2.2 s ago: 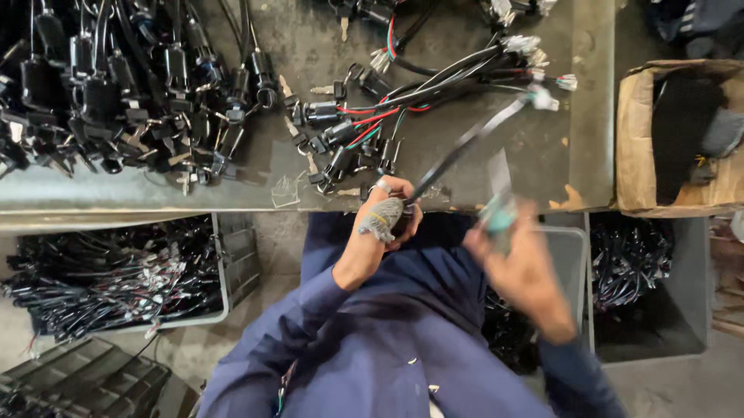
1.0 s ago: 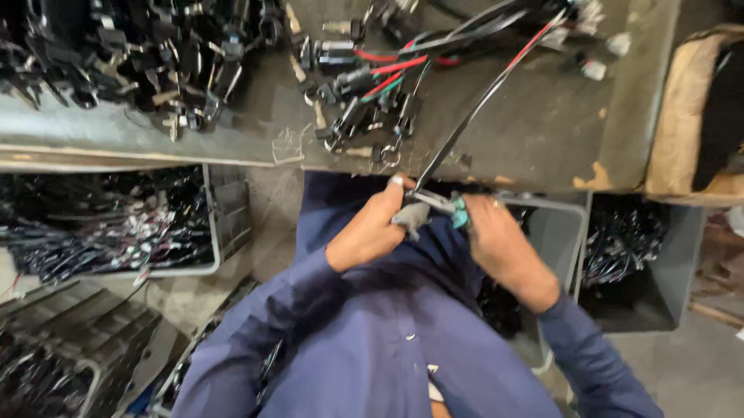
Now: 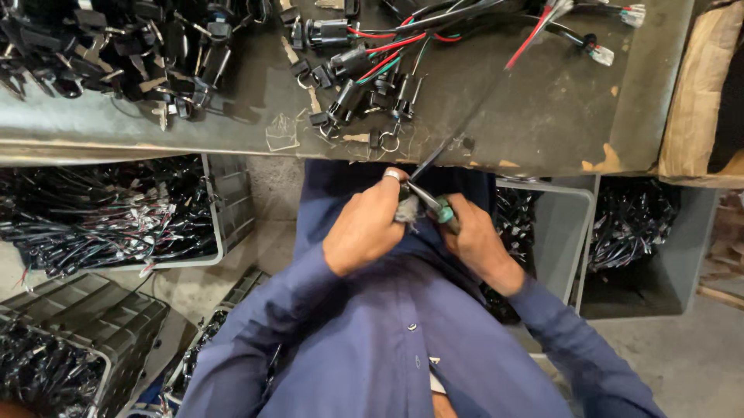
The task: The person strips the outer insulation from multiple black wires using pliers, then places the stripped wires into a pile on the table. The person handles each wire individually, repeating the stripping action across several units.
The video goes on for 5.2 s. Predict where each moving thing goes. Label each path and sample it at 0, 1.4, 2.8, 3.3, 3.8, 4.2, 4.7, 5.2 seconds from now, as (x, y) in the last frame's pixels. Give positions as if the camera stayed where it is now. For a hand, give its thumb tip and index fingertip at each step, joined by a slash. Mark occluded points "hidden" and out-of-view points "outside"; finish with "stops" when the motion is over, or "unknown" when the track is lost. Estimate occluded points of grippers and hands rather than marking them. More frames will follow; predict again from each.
teal-handled needle-nose pliers: (442, 211) (507, 84) (507, 84) (507, 84) (507, 84) (507, 84) (509, 85) (469, 211)
black key switch with cable: (363, 34) (494, 206) (487, 186) (496, 191) (448, 136) (484, 186) (478, 144) (481, 176)
left hand: (400, 208)/(402, 175) (461, 230)/(467, 207) (432, 218)/(443, 172) (436, 226)/(449, 184) (427, 191)/(426, 154) (457, 234)/(464, 185) (432, 160)/(450, 145) (438, 190)/(455, 171)
right hand: (440, 225)/(436, 206) (730, 114)/(658, 182) (452, 195)/(461, 183) (449, 194)/(451, 192) (434, 222)/(434, 179) (464, 223)/(461, 206) (496, 118)/(538, 81) (468, 236)/(464, 195)

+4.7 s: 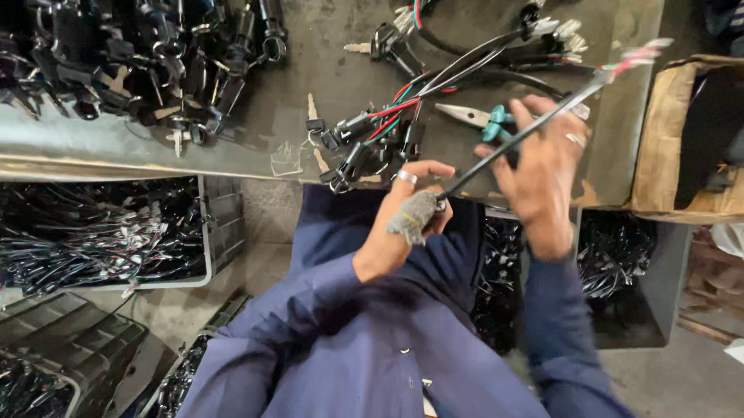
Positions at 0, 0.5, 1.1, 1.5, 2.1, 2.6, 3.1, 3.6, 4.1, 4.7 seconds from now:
teal-handled needle-nose pliers: (498, 123) (462, 236) (461, 230) (450, 229) (443, 240) (435, 244) (444, 240) (445, 244) (498, 157) (455, 107)
black key switch with cable: (470, 174) (472, 205) (441, 174) (435, 174) (440, 177) (437, 180) (437, 202) (440, 181) hidden hidden
left hand: (427, 188)/(445, 174) (433, 216)/(449, 199) (416, 240)/(422, 201) (412, 232)/(411, 214) (390, 230)/(396, 200) (397, 235)/(397, 207) (421, 258)/(433, 221) (396, 251)/(402, 194) (212, 75)/(167, 12) (383, 56)/(393, 11)
right hand: (486, 152)/(523, 120) (461, 261)/(457, 221) (471, 248)/(460, 210) (462, 248)/(452, 220) (442, 249)/(448, 235) (433, 257)/(432, 234) (436, 247)/(431, 227) (436, 253)/(443, 237) (492, 185)/(511, 151) (468, 146)/(479, 104)

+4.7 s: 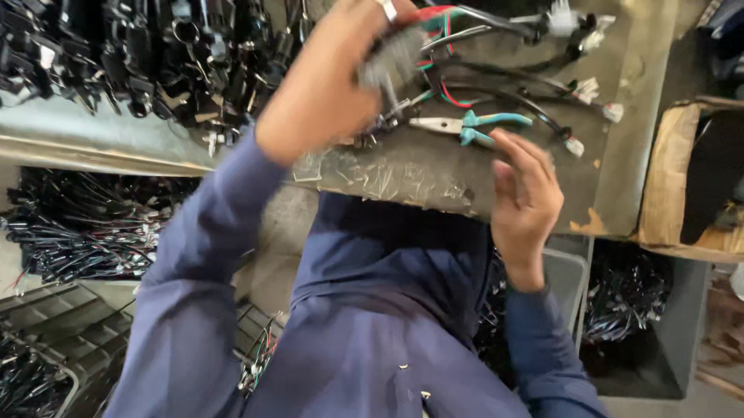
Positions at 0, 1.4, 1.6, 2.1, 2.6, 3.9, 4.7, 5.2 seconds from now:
teal-handled needle-nose pliers: (470, 128) (470, 128) (470, 128) (470, 128) (470, 128) (452, 253) (453, 239) (448, 243)
black key switch with cable: (448, 12) (492, 213) (478, 221) (469, 193) (465, 197) (454, 200) (434, 186) (430, 188)
left hand: (406, 73)/(417, 34) (425, 239)/(434, 202) (426, 248)/(438, 212) (430, 226)/(425, 204) (437, 223)/(435, 198) (418, 220)/(429, 193) (407, 243)/(413, 214) (410, 238)/(406, 230)
right hand: (479, 160)/(491, 122) (465, 226)/(468, 211) (446, 229)/(453, 220) (445, 246)/(437, 220) (442, 240)/(437, 217) (445, 272)/(451, 234) (466, 260)/(451, 222) (461, 260)/(446, 231)

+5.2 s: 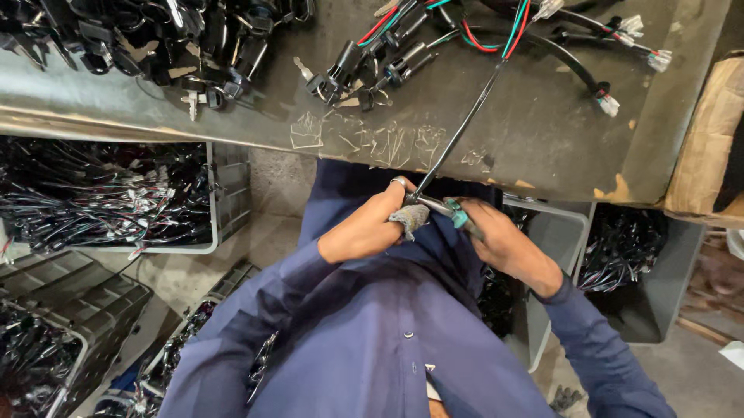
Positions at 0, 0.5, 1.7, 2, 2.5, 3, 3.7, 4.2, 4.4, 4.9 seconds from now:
teal-handled needle-nose pliers: (457, 214) (449, 213) (450, 232) (479, 220) (539, 104) (546, 97) (559, 86) stops
black key switch with cable: (442, 157) (437, 146) (463, 199) (381, 115) hidden hidden hidden hidden hidden hidden
black key switch with cable: hidden hidden hidden hidden (392, 14) (459, 91) (533, 216) (515, 190) (523, 187) (514, 203)
left hand: (419, 213)/(415, 204) (412, 203)/(409, 184) (419, 256)/(454, 219) (356, 222)/(352, 162) (380, 58)/(377, 31) (424, 135)/(417, 108) (457, 245)/(472, 224) (460, 221)/(468, 200) (454, 221)/(465, 199) (457, 224)/(460, 188)
right hand: (471, 232)/(456, 202) (463, 229)/(449, 200) (434, 222)/(432, 209) (470, 210)/(472, 192) (543, 160)/(548, 128) outside outside/(733, 112) (694, 131)/(635, 156) (517, 218)/(488, 199) (464, 206)/(480, 193)

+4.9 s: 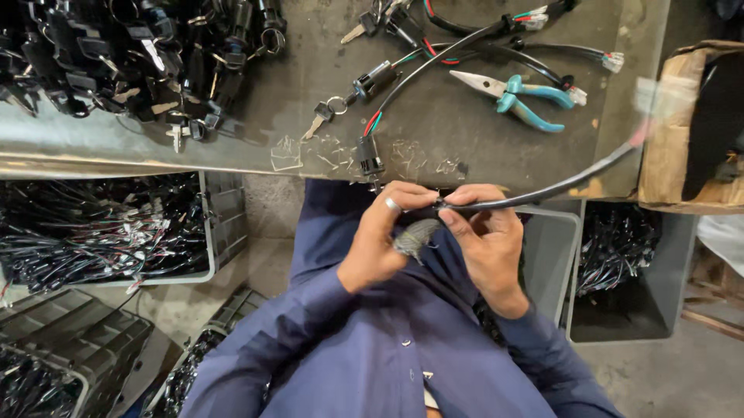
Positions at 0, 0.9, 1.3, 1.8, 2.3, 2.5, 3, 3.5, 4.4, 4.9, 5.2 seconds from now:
teal-handled needle-nose pliers: (509, 94) (509, 94) (509, 94) (509, 94) (538, 192) (461, 229) (475, 216) (462, 222) (439, 240) (448, 241) (446, 233)
black key switch with cable: (488, 206) (463, 154) (462, 165) (491, 204) (452, 145) (476, 182) (439, 201) (439, 162) (442, 168) (457, 194) (451, 188)
left hand: (436, 230)/(433, 195) (427, 189)/(421, 174) (430, 209)/(435, 171) (447, 203)/(452, 181) (426, 188)/(435, 156) (437, 205)/(450, 178) (426, 218)/(438, 189) (425, 220)/(422, 206) (395, 222)/(397, 199) (428, 254)/(444, 225) (438, 249)/(445, 209)
right hand: (443, 213)/(457, 198) (450, 230)/(456, 195) (429, 240)/(430, 199) (451, 224)/(451, 209) (492, 214)/(506, 199) (453, 251)/(456, 212) (486, 234)/(473, 191) (479, 231)/(470, 202) (440, 257)/(437, 228) (431, 240)/(426, 218) (426, 235)/(420, 210)

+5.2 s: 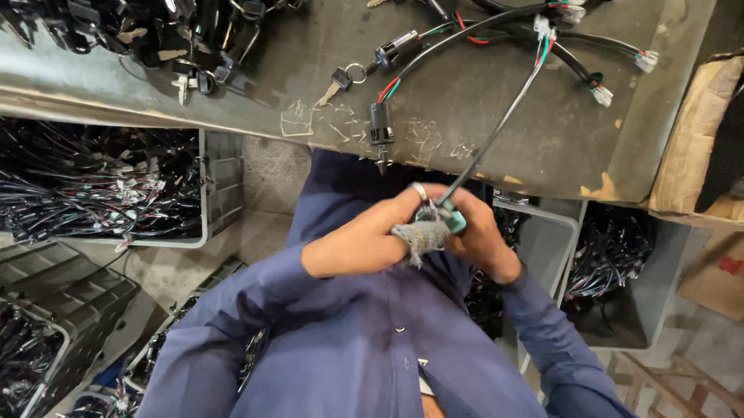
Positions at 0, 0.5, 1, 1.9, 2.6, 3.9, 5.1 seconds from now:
teal-handled needle-nose pliers: (455, 219) (519, 178) (520, 49) (520, 49) (520, 49) (520, 49) (452, 226)
black key switch with cable: (414, 62) (414, 62) (453, 88) (537, 246) (507, 186) (462, 152) (470, 151)
left hand: (446, 234)/(458, 193) (265, 46)/outside (421, 158)/(415, 122) (476, 256)/(501, 240) (439, 210)/(451, 164) (440, 197)/(442, 157) (421, 171)/(433, 167)
right hand: (431, 221)/(428, 194) (499, 171)/(519, 155) (513, 130)/(517, 91) outside/(740, 235) (474, 200)/(474, 187) (421, 221)/(428, 189) (434, 260)/(439, 223)

